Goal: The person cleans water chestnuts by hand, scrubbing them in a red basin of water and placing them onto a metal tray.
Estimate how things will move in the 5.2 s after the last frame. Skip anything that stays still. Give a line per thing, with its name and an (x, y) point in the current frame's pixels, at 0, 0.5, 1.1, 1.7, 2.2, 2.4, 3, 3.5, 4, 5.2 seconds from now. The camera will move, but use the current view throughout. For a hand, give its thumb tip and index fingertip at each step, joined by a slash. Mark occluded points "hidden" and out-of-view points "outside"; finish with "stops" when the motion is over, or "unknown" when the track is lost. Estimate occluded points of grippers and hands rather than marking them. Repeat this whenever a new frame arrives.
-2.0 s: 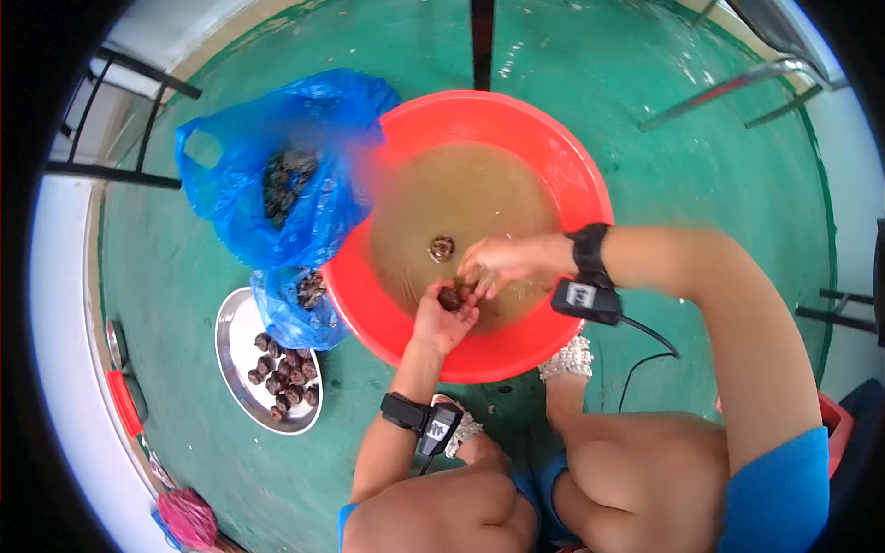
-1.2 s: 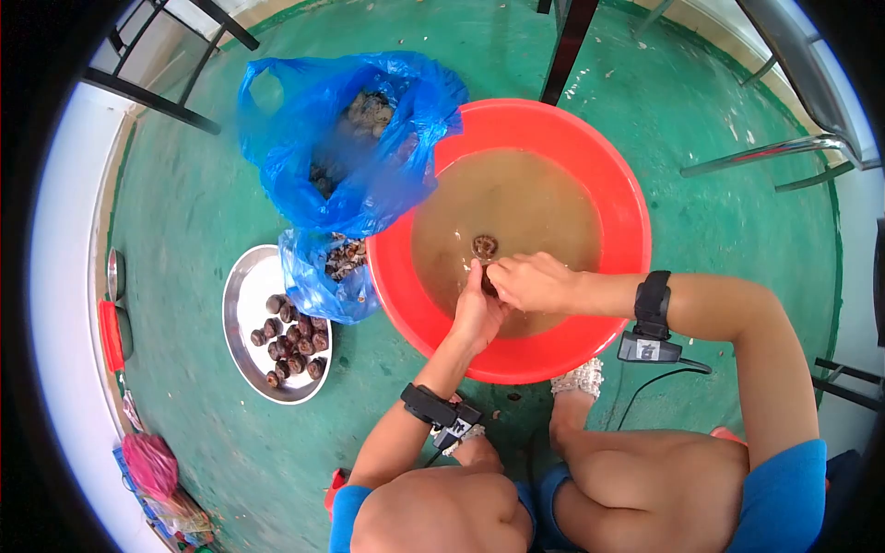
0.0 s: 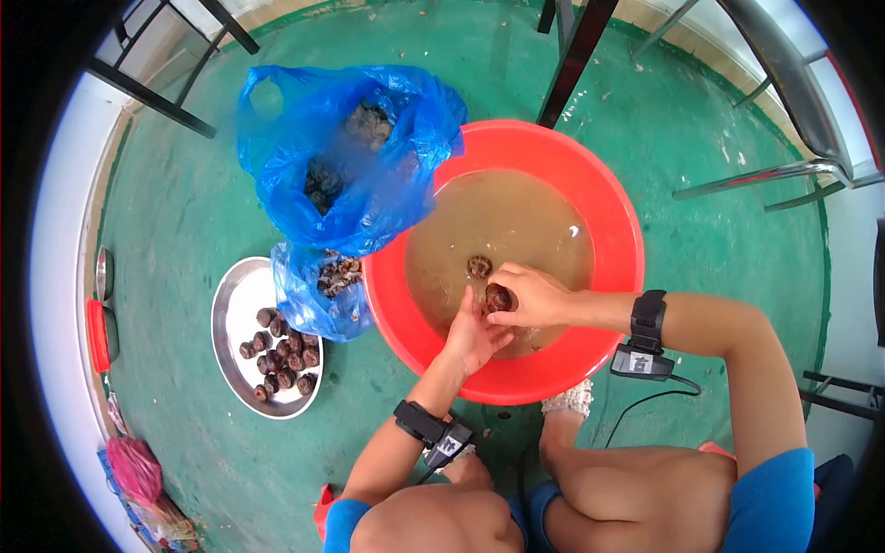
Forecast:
dark brown water chestnut: (498, 297) (501, 302) (482, 299) (497, 294) (503, 294) (496, 288) (494, 293) (477, 297) (494, 299) (491, 297)
left hand: (475, 290)/(499, 298) (490, 291)/(501, 295) (471, 286)/(484, 292) (480, 282)/(502, 292) (487, 284)/(509, 286) (492, 285)/(509, 282) (473, 281)/(499, 293) stops
right hand: (498, 318)/(496, 289) (496, 315)/(488, 298) (556, 265)/(559, 256) (502, 313)/(495, 279) (501, 315)/(494, 275) (501, 313)/(492, 273) (488, 300)/(479, 288) (521, 254)/(530, 256) (498, 305)/(493, 282) (483, 304)/(477, 287)

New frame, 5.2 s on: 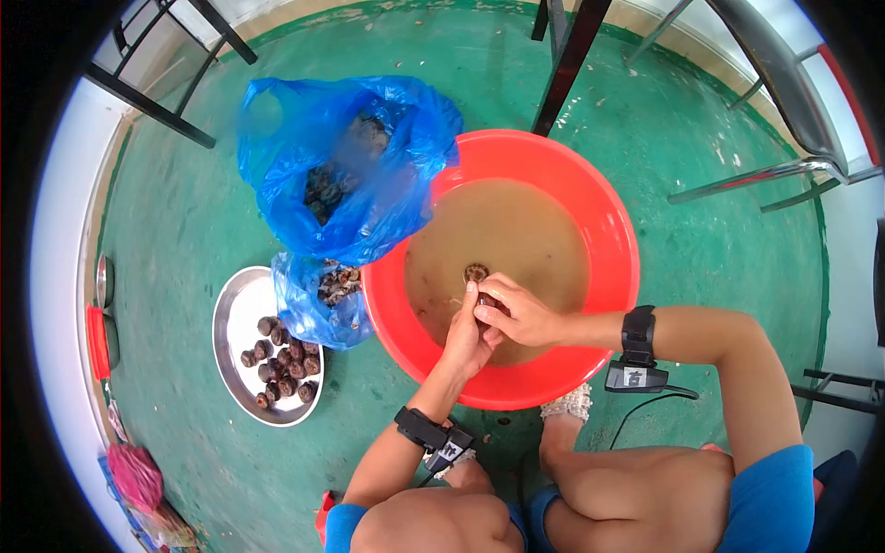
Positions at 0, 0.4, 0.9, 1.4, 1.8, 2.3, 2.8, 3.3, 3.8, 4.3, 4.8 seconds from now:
left hand: (467, 284)/(493, 302) (474, 289)/(494, 309) (482, 304)/(494, 305) (474, 284)/(503, 296) (477, 286)/(505, 303) (472, 298)/(478, 281) (471, 302)/(475, 289) (472, 305)/(474, 276) (481, 292)/(494, 289) (480, 291)/(496, 291) (474, 288)/(499, 294)
right hand: (480, 312)/(474, 295) (487, 284)/(493, 296) (490, 318)/(486, 305) (491, 302)/(491, 293) (492, 274)/(497, 297) (549, 281)/(560, 283) (520, 289)/(529, 291) (502, 312)/(493, 289) (499, 312)/(497, 283) (495, 317)/(501, 295) (492, 307)/(509, 301)

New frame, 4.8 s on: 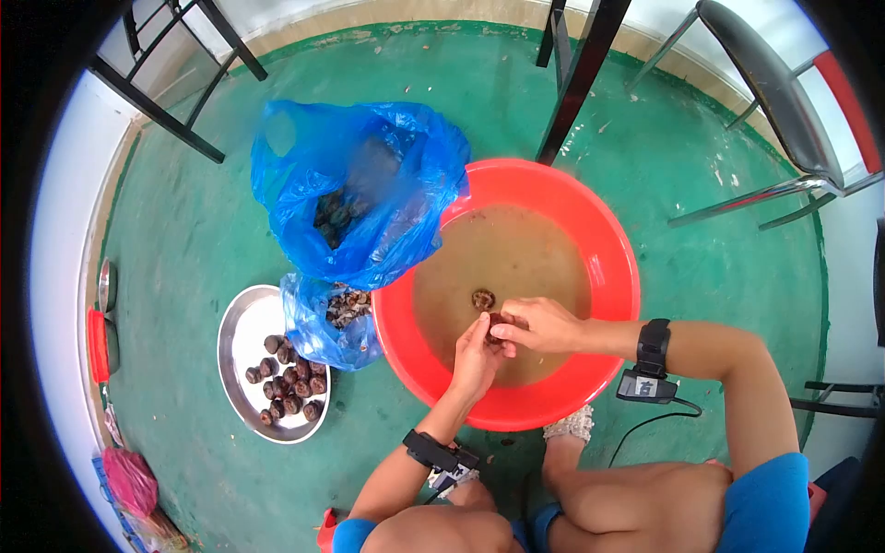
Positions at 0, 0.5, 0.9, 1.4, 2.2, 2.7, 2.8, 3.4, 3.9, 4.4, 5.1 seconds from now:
dark brown water chestnut: (496, 328) (502, 335) (503, 337) (479, 345) (489, 342) (504, 333) (505, 336) (490, 329) (495, 338) (484, 337) (483, 337)
left hand: (481, 314)/(505, 319) (486, 320)/(496, 322) (490, 321)/(495, 329) (473, 332)/(477, 334) (481, 328)/(498, 337) (485, 317)/(510, 323) (486, 316)/(513, 321) (469, 315)/(493, 309) (478, 315)/(502, 319) (479, 331)/(486, 332) (479, 331)/(489, 330)
right hand: (499, 332)/(515, 326) (502, 347)/(505, 327) (503, 341)/(514, 328) (552, 302)/(557, 300) (520, 337)/(532, 335) (497, 340)/(501, 332) (496, 336)/(502, 333) (487, 328)/(492, 323) (496, 317)/(492, 329) (532, 305)/(529, 312) (553, 308)/(555, 304)

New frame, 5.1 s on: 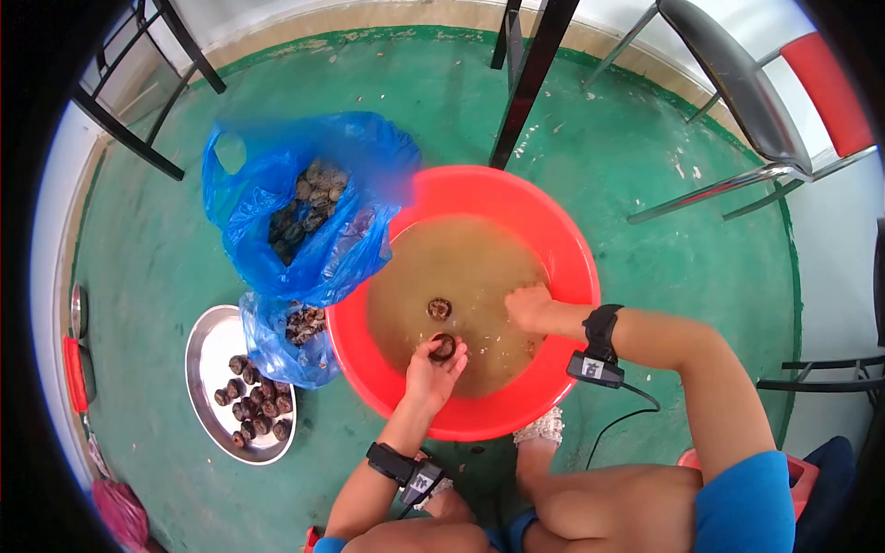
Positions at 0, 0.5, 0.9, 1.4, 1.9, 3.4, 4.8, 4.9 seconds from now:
dark brown water chestnut: (441, 347) (451, 338) (455, 332) (459, 329) (449, 331) (453, 337) (441, 338) (439, 347)
left hand: (436, 341)/(447, 340) (431, 328)/(458, 323) (452, 331)/(457, 315) (451, 335)/(454, 312) (434, 327)/(449, 314) (435, 326)/(467, 337) (428, 330)/(446, 332) (427, 338)/(444, 340)
right hand: (511, 313)/(514, 308) (460, 356)/(452, 327) (462, 352)/(451, 322) (466, 345)/(457, 320) (457, 345)/(454, 324) (463, 348)/(455, 329) (510, 319)/(512, 311) (492, 345)/(493, 346)

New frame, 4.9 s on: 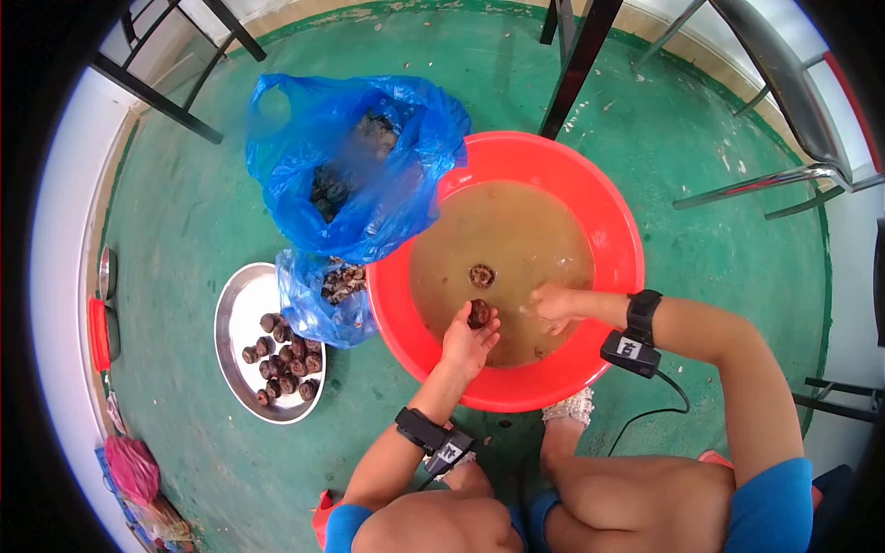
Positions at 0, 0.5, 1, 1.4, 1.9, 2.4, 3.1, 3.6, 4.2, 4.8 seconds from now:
dark brown water chestnut: (478, 314) (499, 311) (507, 303) (499, 298) (500, 299) (497, 302) (494, 299) (487, 320) (502, 303) (491, 297)
left hand: (467, 303)/(485, 307) (482, 297)/(511, 306) (494, 295)/(508, 289) (489, 295)/(497, 281) (498, 300)/(495, 281) (509, 307)/(496, 282) (497, 303)/(485, 285) (480, 304)/(490, 300) (484, 292)/(504, 299) (489, 300)/(489, 278)
right hand: (533, 316)/(532, 318) (507, 323)/(504, 302) (509, 280)/(508, 310) (515, 272)/(515, 288) (510, 285)/(508, 300) (504, 282)/(497, 303) (504, 273)/(502, 295) (496, 313)/(496, 318) (504, 318)/(506, 299) (506, 307)/(514, 291)

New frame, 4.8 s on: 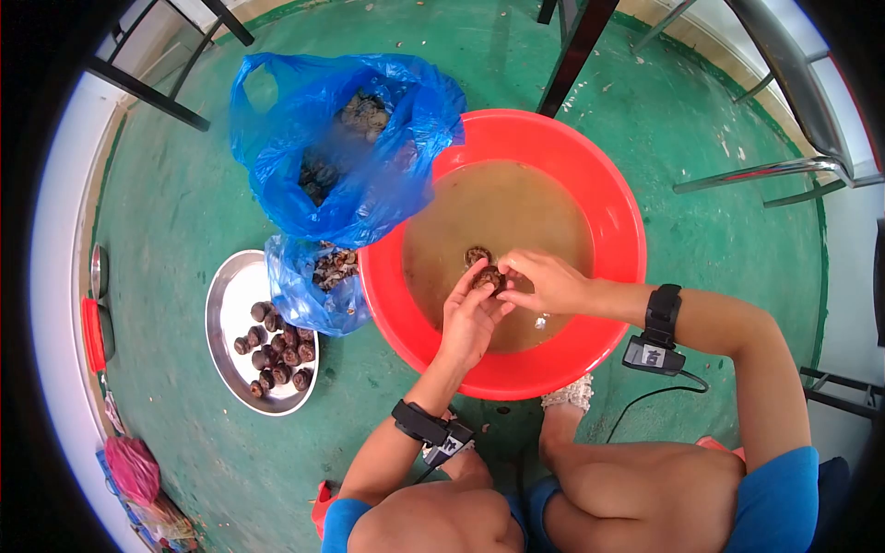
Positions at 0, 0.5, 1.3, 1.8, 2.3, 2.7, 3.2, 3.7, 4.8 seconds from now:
dark brown water chestnut: (489, 281) (461, 296) (446, 293) (449, 298) (461, 305) (488, 297) (484, 312) (481, 306) (468, 286)
left hand: (488, 284)/(487, 261) (461, 292)/(457, 284) (433, 287)/(448, 289) (445, 294)/(445, 283) (452, 288)/(455, 289) (473, 279)/(490, 278) (470, 278)/(486, 296) (464, 278)/(480, 296) (449, 280)/(471, 270)
right hand: (506, 291)/(514, 275) (540, 293)/(545, 287) (514, 345)/(476, 332) (512, 324)/(484, 304) (493, 302)/(499, 287) (483, 304)/(490, 285) (484, 296)/(490, 298) (482, 283)/(488, 289) (522, 254)/(531, 216)

